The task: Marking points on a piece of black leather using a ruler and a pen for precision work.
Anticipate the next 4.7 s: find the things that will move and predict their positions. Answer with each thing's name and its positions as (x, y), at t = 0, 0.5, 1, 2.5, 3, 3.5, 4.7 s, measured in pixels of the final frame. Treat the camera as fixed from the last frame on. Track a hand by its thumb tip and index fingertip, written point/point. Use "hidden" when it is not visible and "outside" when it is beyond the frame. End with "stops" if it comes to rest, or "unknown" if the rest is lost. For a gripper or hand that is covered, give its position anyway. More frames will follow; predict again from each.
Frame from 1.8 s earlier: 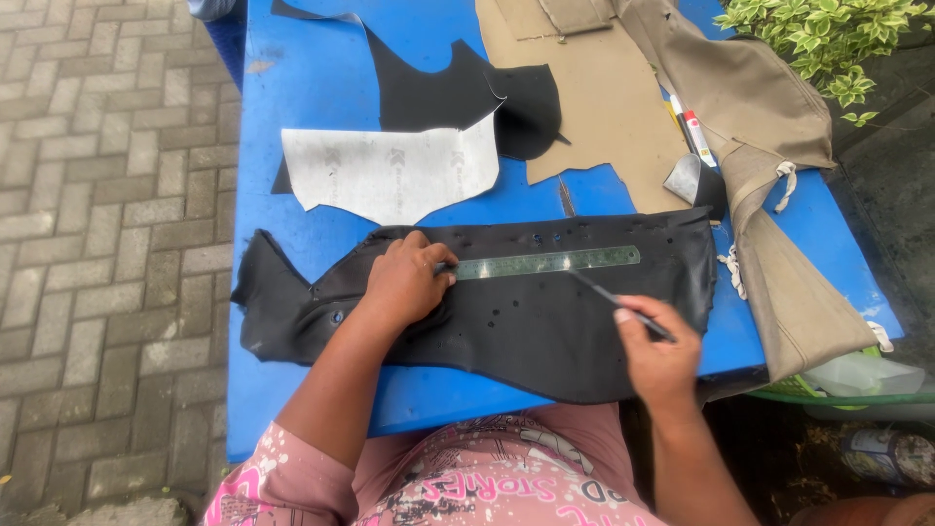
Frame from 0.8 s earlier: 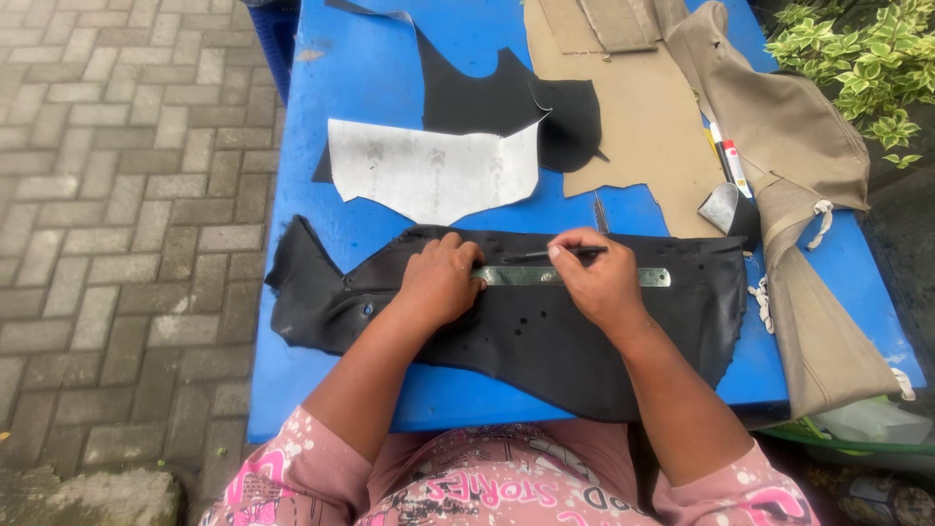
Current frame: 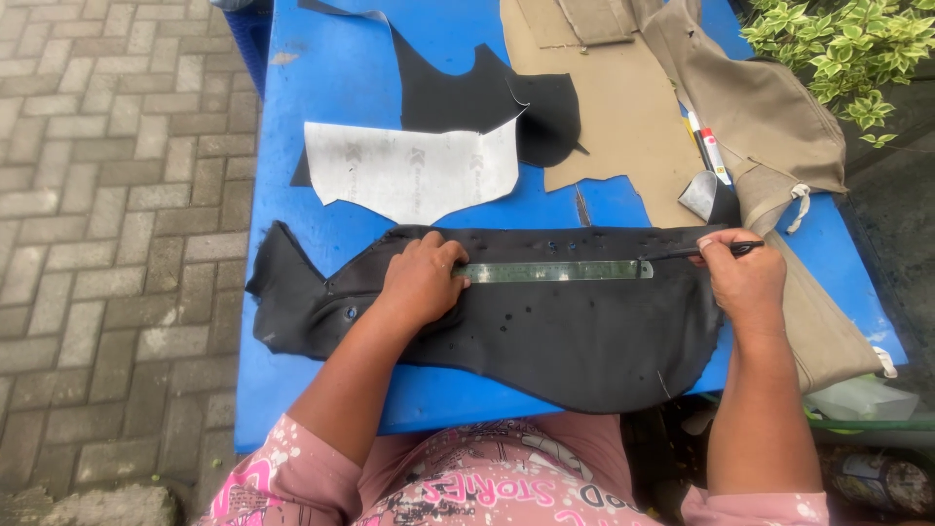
black pen: (701, 251) (710, 257) (673, 271) (707, 295) (520, 307) (636, 309) (578, 306)
right hand: (706, 240)/(700, 244) (716, 251)/(708, 252) (677, 269)/(674, 263) (714, 294)/(706, 288) (520, 311)/(515, 300) (638, 311)/(634, 305) (574, 311)/(572, 303)

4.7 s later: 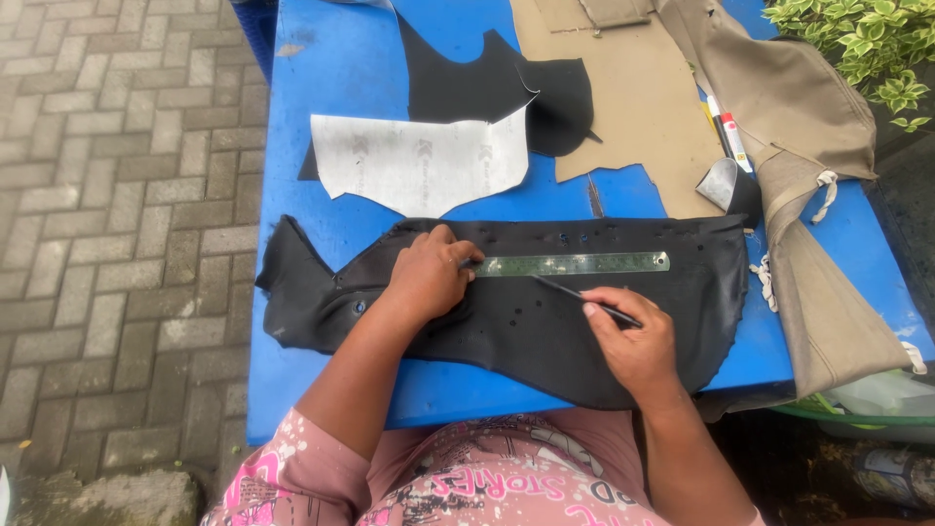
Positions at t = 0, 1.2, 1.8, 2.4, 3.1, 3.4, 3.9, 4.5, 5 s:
black pen: (589, 301) (549, 306) (721, 307) (564, 267) (696, 261) (528, 242) (572, 238) (735, 262) (597, 297)
left hand: (469, 274)/(472, 259) (468, 274)/(472, 260) (468, 272)/(476, 257) (497, 280)/(502, 258) (504, 292)/(504, 266) (539, 328)/(517, 275) (535, 330)/(516, 277) (539, 319)/(519, 266) (534, 317)/(521, 267)
right hand: (585, 306)/(583, 297) (548, 313)/(545, 303) (725, 310)/(722, 301) (568, 271)/(566, 263) (697, 263)/(692, 254) (530, 239)/(524, 232) (573, 233)/(568, 227) (741, 258)/(734, 254) (601, 299)/(595, 291)

